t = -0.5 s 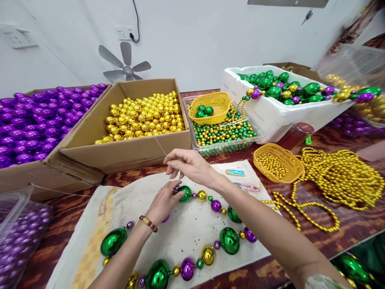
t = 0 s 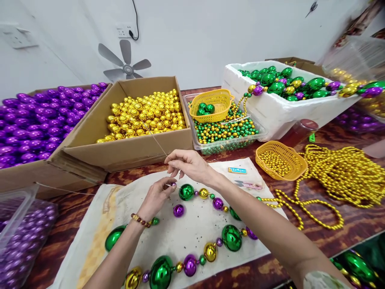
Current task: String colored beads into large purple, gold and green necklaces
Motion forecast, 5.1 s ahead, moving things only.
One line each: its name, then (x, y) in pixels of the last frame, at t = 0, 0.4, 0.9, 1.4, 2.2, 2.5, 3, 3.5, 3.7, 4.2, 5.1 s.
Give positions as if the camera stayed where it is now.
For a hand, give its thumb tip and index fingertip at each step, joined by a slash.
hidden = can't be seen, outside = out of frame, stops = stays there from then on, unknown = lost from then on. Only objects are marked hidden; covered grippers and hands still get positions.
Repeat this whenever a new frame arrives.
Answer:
long beading needle: (159, 144) (161, 148) (165, 156) (182, 161) (189, 179) (189, 181) (190, 182) (189, 181) (182, 178) (174, 175) (165, 116)
small purple bead: (173, 185) (170, 183) (170, 182) (171, 180) (171, 178) (171, 178) (173, 179) (179, 179) (187, 179) (189, 180) (192, 183)
left hand: (178, 186)/(179, 183) (173, 184)/(174, 179) (168, 182)/(169, 178) (170, 178)/(173, 177) (171, 176)/(173, 175) (171, 175)/(173, 176) (174, 175)/(176, 177) (175, 179)/(176, 180) (169, 177)/(170, 181) (162, 174)/(164, 174) (185, 194)/(192, 180)
right hand: (172, 163)/(166, 165) (173, 165)/(170, 166) (183, 171)/(179, 172) (198, 175)/(195, 176) (207, 182)/(202, 186) (208, 182)/(203, 187) (208, 182)/(203, 186) (203, 182)/(199, 184) (198, 181)/(193, 182) (185, 179)/(184, 183) (175, 151)/(175, 156)

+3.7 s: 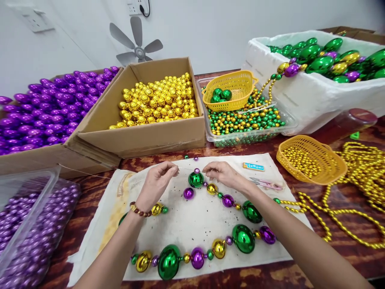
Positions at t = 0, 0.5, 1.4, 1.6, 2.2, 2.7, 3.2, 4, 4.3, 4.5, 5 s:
long beading needle: (191, 169) (183, 167) (174, 98) (200, 117) (211, 119) (164, 110) (156, 101) (217, 152) (228, 153) (229, 154) (223, 155)
small purple bead: (197, 171) (199, 173) (202, 177) (202, 177) (201, 175) (172, 173) (157, 187) stops
medium purple bead: (188, 193) (188, 193) (188, 193) (188, 193) (188, 193) (188, 193) (188, 197) (175, 168) hidden hidden hidden
left hand: (178, 169)/(179, 173) (170, 166)/(173, 167) (195, 187)/(202, 173) (192, 187)/(199, 175) (203, 179)/(205, 179) (174, 174)/(176, 174) (187, 195)/(190, 181) (180, 165)/(183, 160) (222, 131)/(225, 133) (225, 121)/(224, 124) (223, 122)/(226, 121)
right hand: (208, 174)/(203, 175) (195, 172)/(194, 176) (185, 142)/(185, 148) (208, 153)/(204, 158) (216, 165)/(210, 167) (192, 163)/(185, 166) (180, 150)/(174, 150) (223, 171)/(216, 170) (228, 178)/(221, 177) (230, 178)/(221, 178) (227, 177)/(217, 179)

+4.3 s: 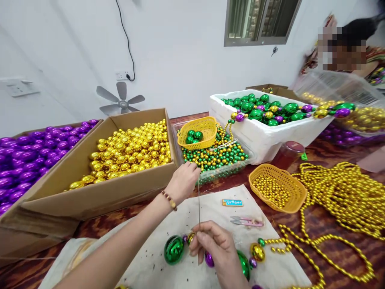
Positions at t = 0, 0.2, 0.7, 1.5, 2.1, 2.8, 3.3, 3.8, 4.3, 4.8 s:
long beading needle: (199, 201) (201, 201) (197, 202) (161, 218) (154, 225) (124, 209) (156, 207) (157, 211) (149, 230) (144, 261)
medium purple bead: hidden hidden hidden (142, 233) (142, 233) (142, 233) (142, 233) (148, 229) (99, 260) (81, 275)
small gold bead: hidden hidden hidden (138, 197) (127, 206) (142, 235) (165, 232) (166, 239) (162, 258) (159, 281)
left hand: (194, 175)/(199, 176) (200, 162)/(200, 164) (199, 162)/(202, 161) (135, 198)/(138, 192) (126, 212)/(125, 195) (176, 260)/(176, 248) (142, 243)/(149, 234) (152, 232)/(156, 223) (98, 255)/(109, 238) (77, 272)/(91, 254)
right hand: (200, 233)/(194, 232) (202, 233)/(196, 232) (200, 231)/(193, 233) (179, 243)/(173, 246) (170, 247)/(165, 251) (147, 243)/(143, 247) (169, 243)/(166, 243) (171, 248)/(169, 250) (167, 268)/(164, 271) outside

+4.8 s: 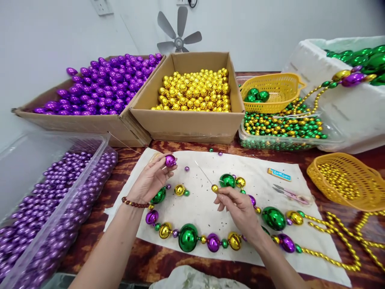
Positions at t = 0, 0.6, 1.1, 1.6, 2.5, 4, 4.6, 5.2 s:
long beading needle: (204, 173) (195, 181) (196, 181) (195, 179) (195, 180) (199, 179) (210, 168) (206, 172)
medium purple bead: (170, 161) (175, 159) (179, 161) (182, 165) (183, 163) (164, 156) (198, 173) (196, 170)
small gold bead: (215, 189) (208, 194) (208, 194) (204, 191) (205, 191) (211, 192) (220, 184) (218, 187)
left hand: (166, 160)/(170, 154) (170, 159)/(176, 154) (175, 160)/(179, 155) (179, 164)/(184, 156) (180, 162)/(183, 153) (163, 157)/(166, 152) (199, 176)/(202, 173) (147, 182)/(150, 176)
right hand: (221, 195)/(216, 195) (217, 201)/(210, 202) (217, 201)/(210, 202) (214, 198)/(207, 199) (213, 199)/(207, 203) (218, 197)/(213, 201) (225, 191)/(220, 193) (224, 195)/(220, 196)

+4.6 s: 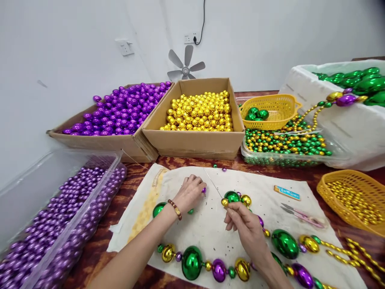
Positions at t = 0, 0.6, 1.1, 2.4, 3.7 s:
long beading needle: (215, 185) (211, 189) (211, 192) (202, 208) (192, 195)
small gold bead: (225, 201) (224, 205) (221, 209) (211, 205) (208, 209)
left hand: (204, 192)/(207, 189) (155, 197)/(158, 191) (141, 231)/(143, 223) unknown
right hand: (231, 210)/(226, 212) (230, 214)/(226, 215) (228, 217)/(224, 217) (220, 213)/(214, 211) (216, 215)/(209, 211)

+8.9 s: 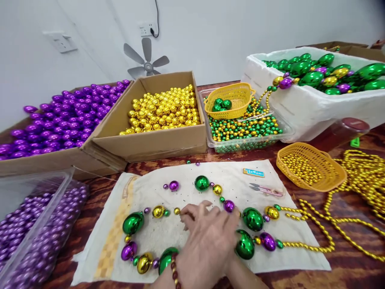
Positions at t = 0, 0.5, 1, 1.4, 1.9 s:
long beading needle: hidden (177, 194) (184, 192) (180, 192) (175, 198)
medium purple bead: (174, 185) (174, 185) (174, 186) (158, 182) (153, 181)
small gold bead: hidden (186, 205) (192, 205) (190, 209) (188, 214)
left hand: (238, 237)/(250, 216) (175, 223)/(179, 205) (178, 187)/(175, 181) (160, 187)/(159, 177) (153, 183)/(151, 173)

